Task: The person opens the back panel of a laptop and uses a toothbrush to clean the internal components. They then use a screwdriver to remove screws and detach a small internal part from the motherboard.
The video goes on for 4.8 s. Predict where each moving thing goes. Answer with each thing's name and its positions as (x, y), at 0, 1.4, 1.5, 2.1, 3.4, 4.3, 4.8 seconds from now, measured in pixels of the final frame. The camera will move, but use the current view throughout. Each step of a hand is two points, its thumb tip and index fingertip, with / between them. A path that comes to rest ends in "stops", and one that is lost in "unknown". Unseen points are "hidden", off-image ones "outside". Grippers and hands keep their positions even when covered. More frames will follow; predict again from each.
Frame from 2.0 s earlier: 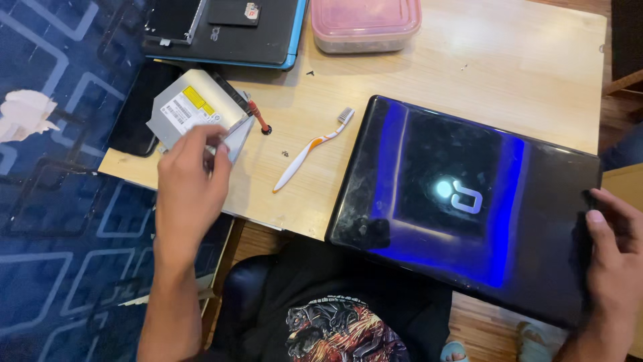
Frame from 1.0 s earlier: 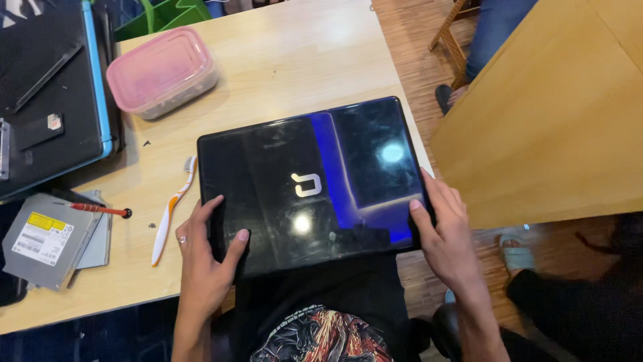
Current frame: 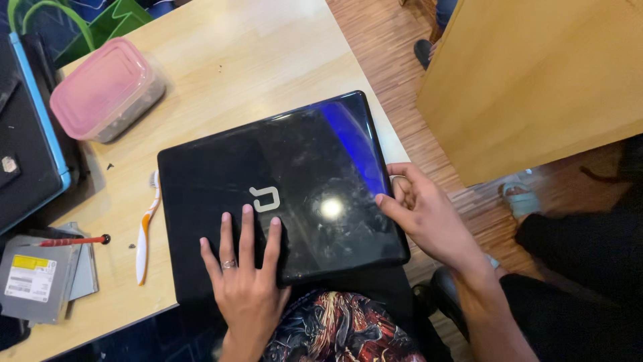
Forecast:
black Compaq laptop: (281, 196) (218, 111) (232, 106) (226, 208) (259, 182) (246, 179) (246, 180)
left hand: (291, 275)/(278, 221) (255, 278)/(125, 232) (215, 342)/(34, 254) (124, 276)/(61, 204) (206, 233)/(178, 202) (182, 227)/(176, 207) (180, 228)/(175, 208)
right hand: (377, 197)/(380, 179) (276, 233)/(263, 219) (292, 245)/(298, 242) (354, 228)/(299, 204) (334, 231)/(329, 198) (277, 167)/(267, 149) (284, 163)/(276, 145)

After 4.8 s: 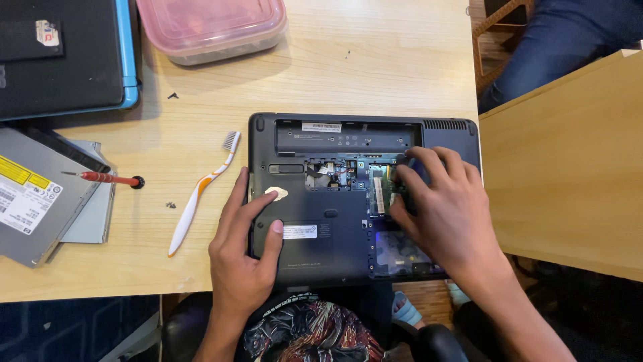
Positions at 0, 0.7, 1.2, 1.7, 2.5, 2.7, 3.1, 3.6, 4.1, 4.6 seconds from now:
right hand: (398, 195)/(401, 175) (402, 183)/(400, 167) (402, 184)/(400, 167) (393, 191)/(397, 176) (398, 195)/(397, 177) (398, 196)/(397, 177) (404, 196)/(401, 176) (401, 188)/(404, 177) (400, 188)/(401, 170) (442, 190)/(446, 166)

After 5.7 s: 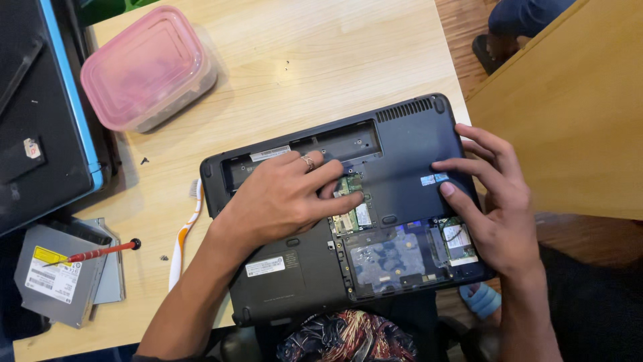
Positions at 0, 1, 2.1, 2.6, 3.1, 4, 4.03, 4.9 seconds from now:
left hand: (338, 181)/(356, 193) (323, 185)/(350, 181) (331, 188)/(344, 176) (339, 191)/(348, 183) (345, 189)/(342, 184) (343, 202)/(352, 195) (343, 203)/(353, 196) (340, 194)/(350, 194)

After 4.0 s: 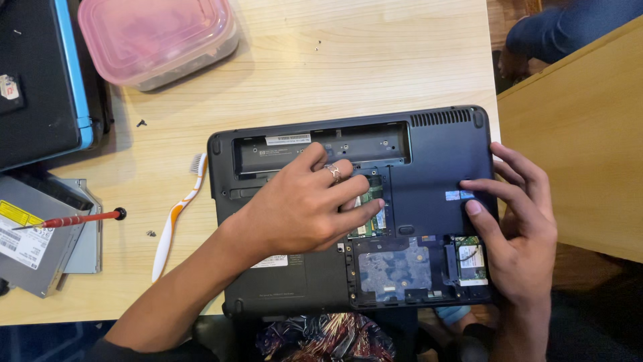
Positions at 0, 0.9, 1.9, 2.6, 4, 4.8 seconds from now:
left hand: (366, 208)/(377, 202) (365, 198)/(374, 200) (361, 198)/(357, 200) (350, 178)/(349, 182) (331, 186)/(359, 182) (340, 189)/(367, 193)

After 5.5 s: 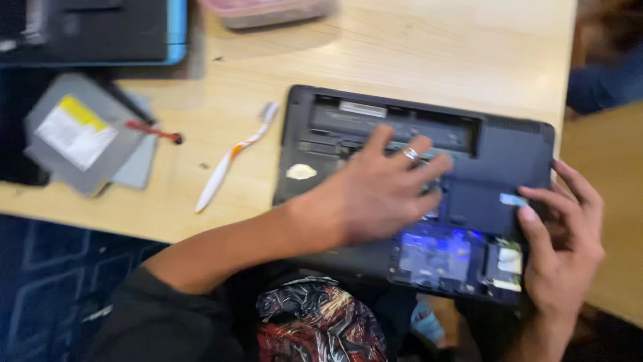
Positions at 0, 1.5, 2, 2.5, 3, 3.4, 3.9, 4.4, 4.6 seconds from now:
black Compaq laptop: (412, 191) (383, 169) (383, 175) (387, 187) (391, 192) stops
white and orange toothbrush: (234, 155) (222, 151) (180, 166) (215, 226) (233, 188) (377, 123) (327, 106) (337, 111) (379, 115)
left hand: (413, 199)/(433, 195) (209, 188)/(200, 186) (173, 202)/(200, 217) (192, 242)/(235, 229) (224, 191)/(248, 189) (349, 128)/(379, 116) (304, 101)/(328, 103) (300, 118)/(338, 108) (354, 116)/(375, 112)
right hand: (527, 206)/(528, 191) (477, 219)/(489, 182) (490, 240)/(518, 196) (504, 252)/(492, 223) (501, 163)/(510, 125) (482, 93)/(471, 107) (477, 96)/(472, 108) stops

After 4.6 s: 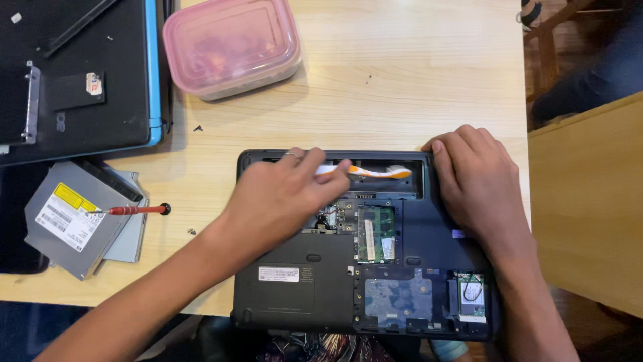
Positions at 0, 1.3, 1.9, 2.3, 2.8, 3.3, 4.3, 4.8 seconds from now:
white and orange toothbrush: (344, 170) (217, 198) (231, 200) (236, 209) (268, 191) (267, 193) (263, 195) (318, 180)
left hand: (318, 176)/(337, 172) (168, 232)/(208, 194) (184, 234)/(218, 197) (198, 232)/(226, 202) (230, 219)/(268, 187) (219, 217)/(261, 185) (215, 219)/(259, 184) (268, 198)/(306, 177)

